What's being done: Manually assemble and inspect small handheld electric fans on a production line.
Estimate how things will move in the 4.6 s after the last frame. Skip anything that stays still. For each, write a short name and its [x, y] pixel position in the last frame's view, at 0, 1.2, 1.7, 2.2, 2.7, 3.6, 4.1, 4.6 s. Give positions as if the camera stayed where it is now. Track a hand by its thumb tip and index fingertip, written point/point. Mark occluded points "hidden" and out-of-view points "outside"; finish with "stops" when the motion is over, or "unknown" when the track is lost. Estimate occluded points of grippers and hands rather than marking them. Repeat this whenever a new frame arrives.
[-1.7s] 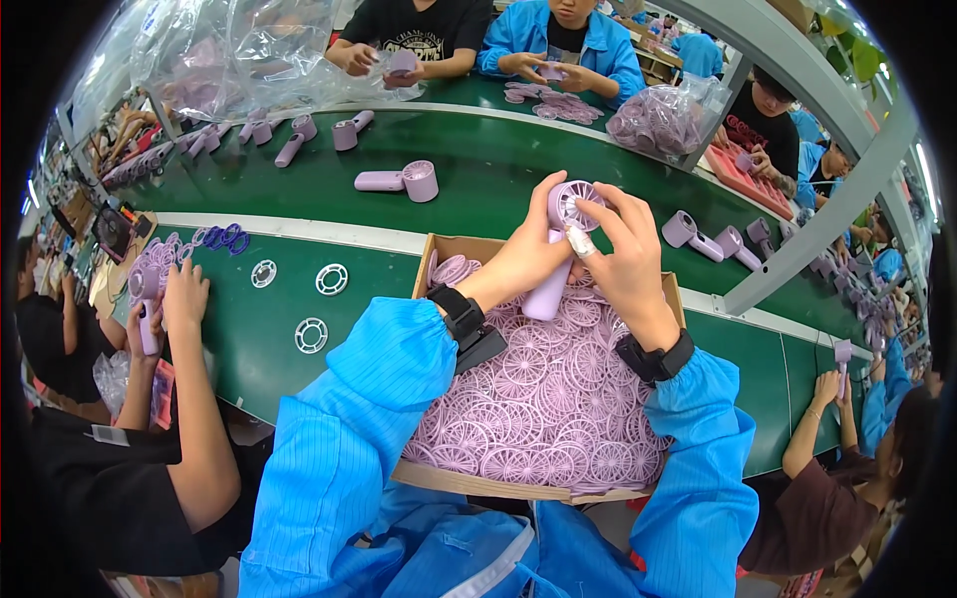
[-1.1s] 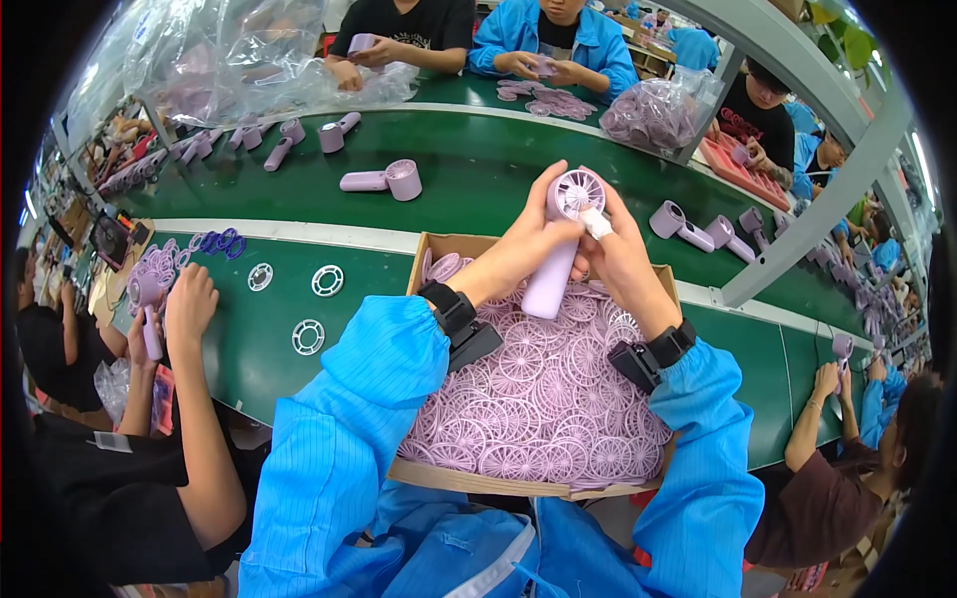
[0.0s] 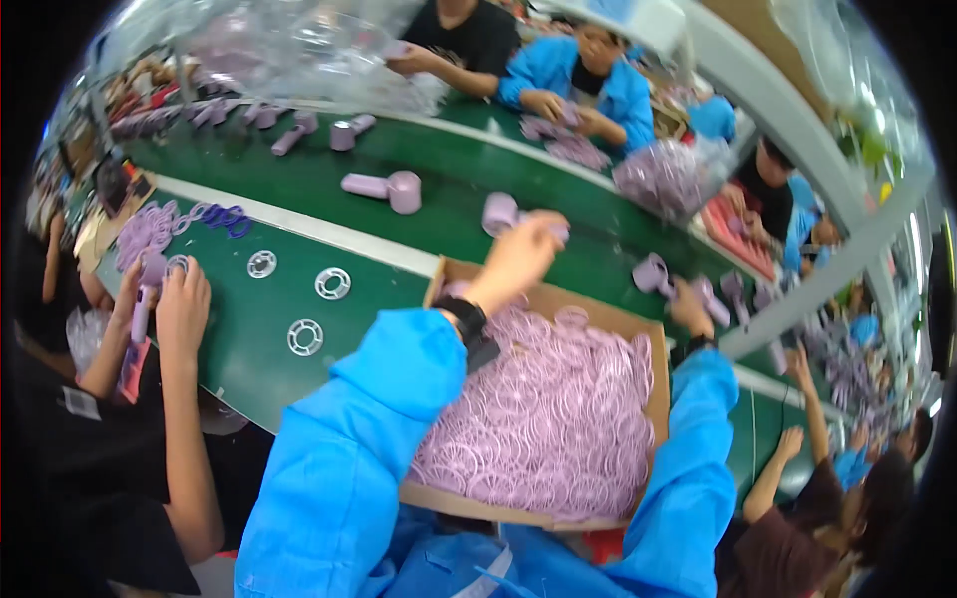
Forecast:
lilac handheld fan: [664, 284] [538, 234] [537, 234] [545, 235] [575, 240] [587, 279] stops
round lilac fan grille: [495, 215] [403, 190] stops
round lilac fan grille: hidden hidden [570, 337] [583, 296] [611, 251] stops
left hand: [565, 236]/[574, 222] [559, 219]/[520, 177] [554, 218]/[515, 177] [566, 224]/[522, 174] [596, 256]/[551, 166] [595, 276]/[588, 207] [592, 283]/[583, 216] [597, 259]/[592, 221]
right hand: [684, 298]/[687, 276] [538, 362]/[520, 337] [548, 368]/[531, 347] [583, 298]/[575, 272] [605, 268]/[625, 241] [599, 278]/[608, 246] [598, 281]/[604, 249] [608, 259]/[604, 228]

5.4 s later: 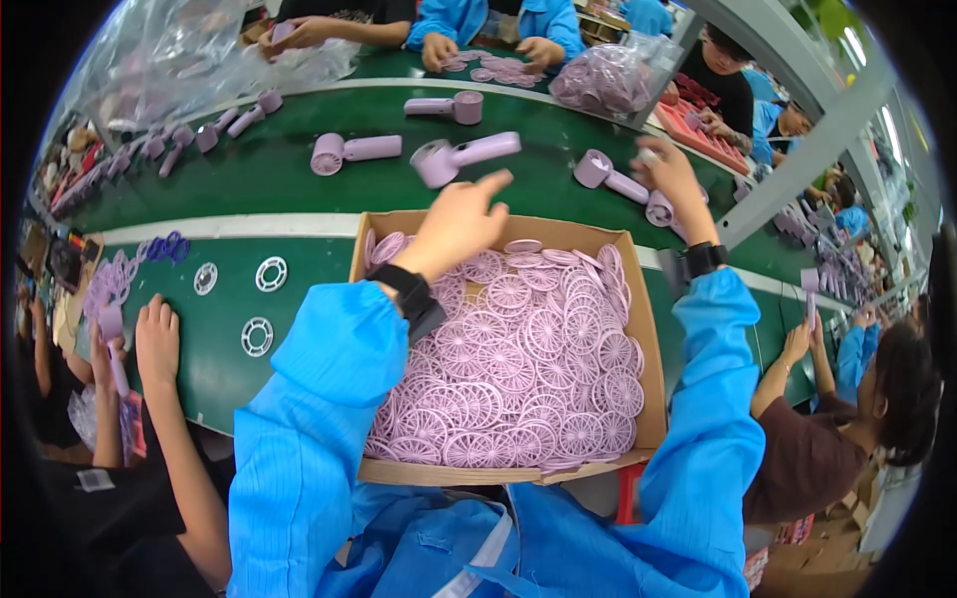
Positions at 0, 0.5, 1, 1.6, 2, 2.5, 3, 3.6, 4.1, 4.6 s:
lilac handheld fan: [667, 217] [637, 214] [375, 181] [432, 171] [443, 171] [434, 165] [483, 205] [465, 210] [464, 216] [495, 211]
round lilac fan grille: hidden hidden [461, 281] [511, 171] [515, 173] [505, 175] [493, 154] [478, 160] [489, 163] [522, 170]
left hand: [502, 205]/[502, 176] [523, 222]/[526, 203] [461, 133]/[438, 127] [505, 159]/[444, 102] [519, 177]/[466, 97] [514, 171]/[467, 95] [526, 198]/[501, 125] [525, 204]/[504, 134] [522, 180]/[514, 136] [542, 190]/[533, 140]
right hand: [649, 157]/[645, 146] [658, 216]/[659, 205] [501, 251]/[491, 237] [537, 173]/[534, 155] [537, 177]/[531, 155] [560, 167]/[527, 158] [524, 196]/[525, 157] [528, 197]/[521, 161] [530, 179]/[531, 132] [551, 165]/[542, 136]

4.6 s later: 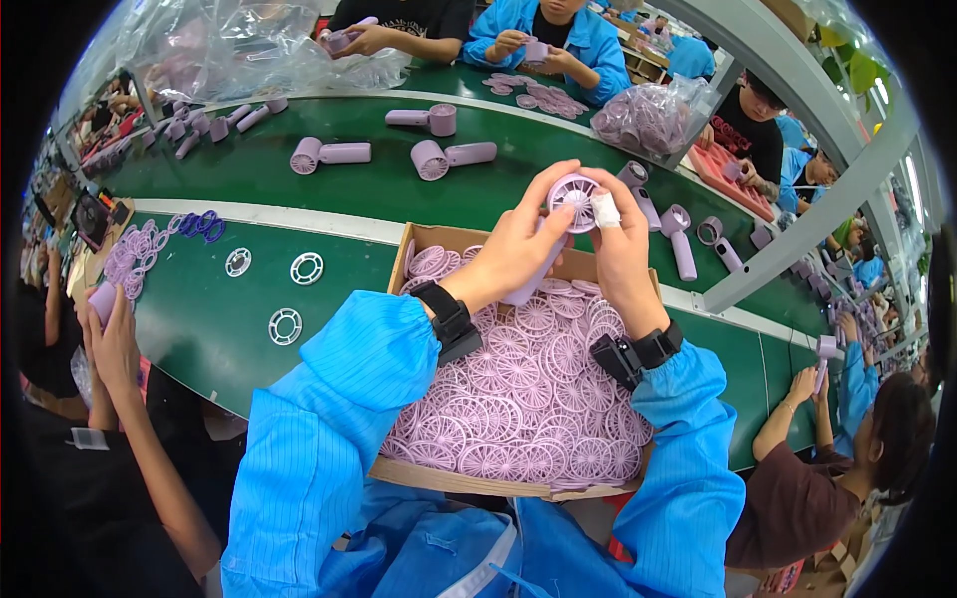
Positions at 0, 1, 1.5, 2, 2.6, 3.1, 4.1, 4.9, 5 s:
lilac handheld fan: [553, 235] [464, 183] [440, 175] stops
lilac handheld fan: [679, 239] [665, 229] [551, 187] [506, 189] [493, 180] [532, 196] [549, 218] stops
round lilac fan grille: [574, 202] [432, 174] [424, 163] stops
round lilac fan grille: hidden hidden hidden hidden [544, 238] [584, 206] [568, 195] [562, 195] [559, 195]
left hand: [576, 219]/[571, 171] [511, 187]/[502, 158] [543, 194]/[516, 170] [529, 181]/[490, 138] [513, 171]/[465, 129] [560, 211]/[512, 134] [559, 225]/[542, 159] [563, 233]/[544, 165] [562, 234]/[543, 165]
right hand: [586, 196]/[579, 167] [675, 248]/[685, 243] [607, 241]/[593, 224] [511, 312]/[492, 281] [540, 251]/[541, 235] [575, 210]/[576, 185] [571, 230]/[572, 192] stops

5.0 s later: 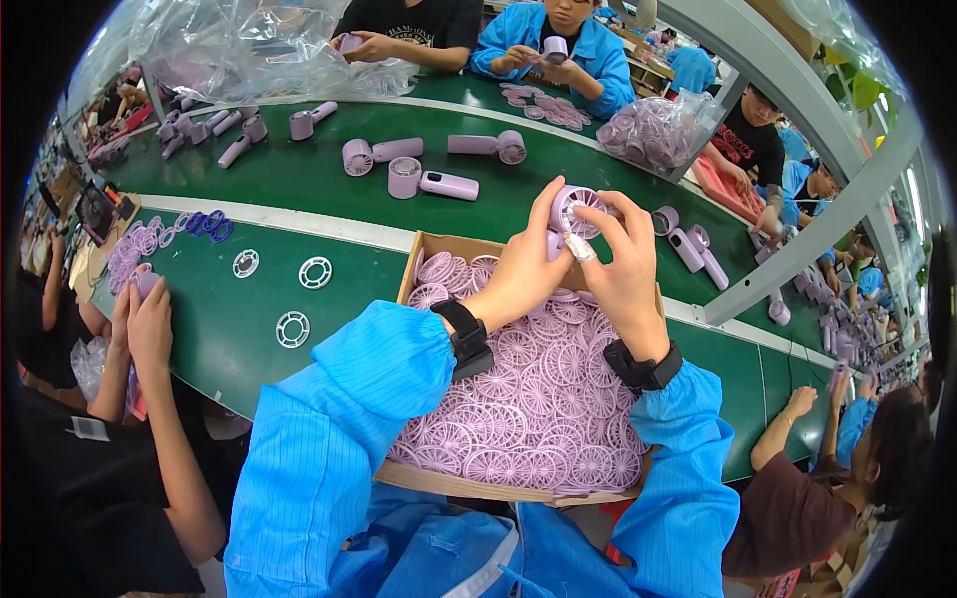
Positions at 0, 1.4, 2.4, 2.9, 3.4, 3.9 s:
lilac handheld fan: [562, 235] [523, 206] [505, 190] stops
lilac handheld fan: [677, 236] [661, 231] [546, 168] [522, 203] [519, 210] [542, 206]
round lilac fan grille: [580, 212] [503, 199] [450, 180] stops
left hand: [573, 247]/[557, 179] [536, 222]/[525, 191] [545, 193]/[553, 204] [547, 197]/[492, 142] [541, 204]/[488, 151] [570, 222]/[517, 133]
right hand: [581, 245]/[582, 210] [675, 220]/[672, 216] [532, 283]/[533, 256] [521, 322]/[500, 302] [582, 239]/[573, 213] [579, 225]/[573, 209]

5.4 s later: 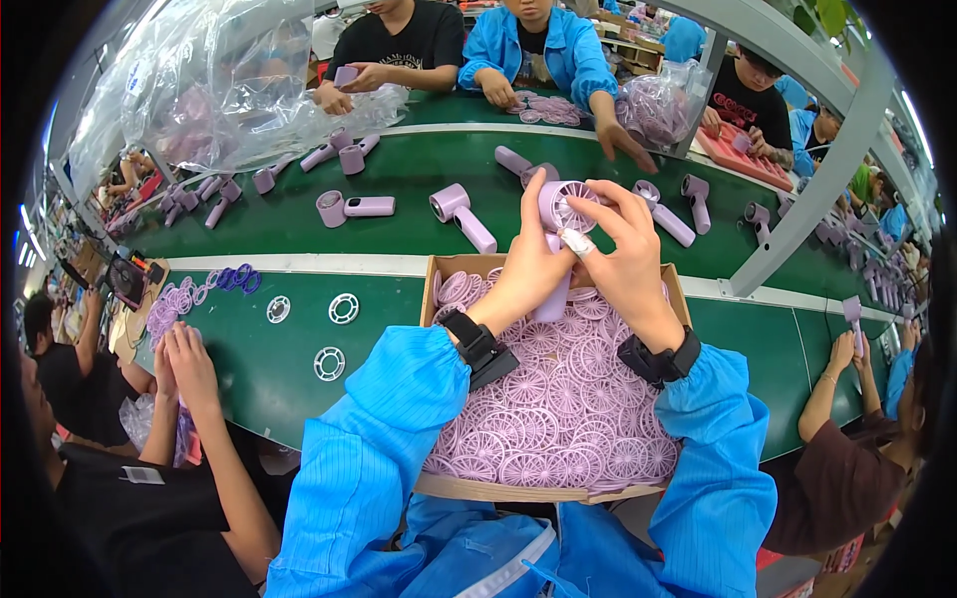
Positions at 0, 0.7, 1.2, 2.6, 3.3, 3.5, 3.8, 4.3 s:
lilac handheld fan: [559, 244] [565, 250] [564, 249] [428, 188] stops
lilac handheld fan: [697, 202] [697, 202] [697, 202] [697, 202] [648, 195] [650, 189] [613, 247] [552, 240]
round lilac fan grille: [574, 208] [576, 209] [577, 205] [404, 199] stops
left hand: [577, 245]/[543, 175] [586, 254]/[556, 182] [572, 220]/[567, 186] [535, 225]/[537, 209] [557, 270]/[554, 274] [564, 246]/[561, 247] [514, 198]/[521, 210] [504, 192]/[493, 185]
right hand: [578, 236]/[577, 200] [582, 235]/[576, 203] [582, 223]/[576, 185] [605, 209]/[590, 207] [664, 206]/[662, 210] [654, 191]/[650, 193] [517, 304]/[515, 291] [524, 321]/[520, 307]

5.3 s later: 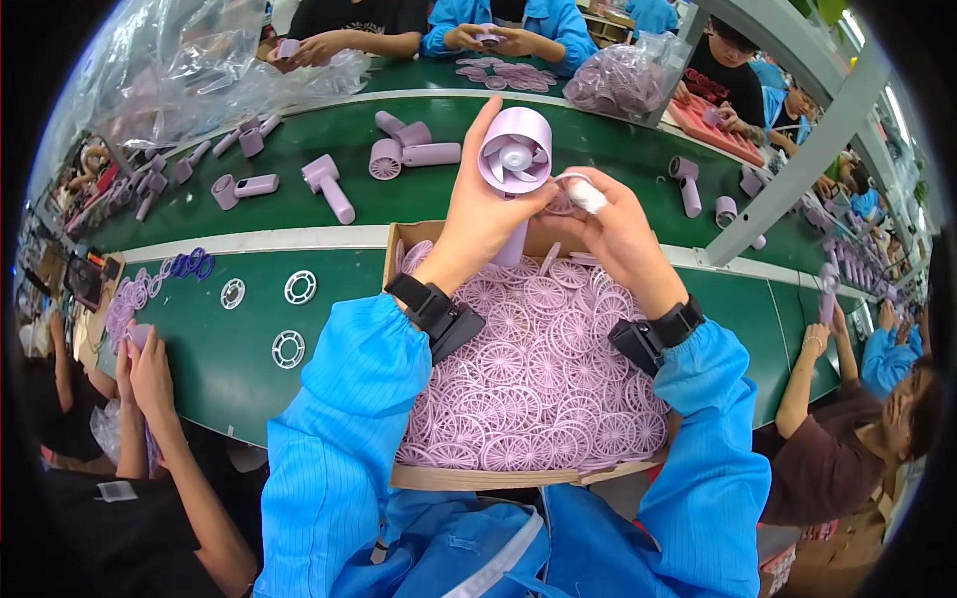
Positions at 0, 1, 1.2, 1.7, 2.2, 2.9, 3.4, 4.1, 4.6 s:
lilac handheld fan: [514, 179] [549, 217] [556, 217] [579, 219] [577, 191] [547, 197] [577, 183] [507, 174] [507, 174]
round lilac fan grille: [565, 194] [559, 176] [566, 179] [590, 173] [596, 180] [561, 162] [576, 149] hidden hidden
left hand: [553, 189]/[495, 101] [556, 215]/[534, 142] [563, 214]/[545, 145] [587, 198]/[574, 153] [595, 203]/[570, 144] [579, 194]/[535, 123] [558, 178]/[540, 142] [555, 213]/[563, 216] [563, 209]/[568, 213]
right hand: [576, 184]/[556, 171] [569, 212]/[569, 171] [576, 212]/[573, 173] [602, 185]/[591, 155] [615, 169]/[601, 145] [604, 176]/[597, 145] [599, 202]/[577, 195] [691, 184]/[709, 193] [678, 207]/[682, 200]

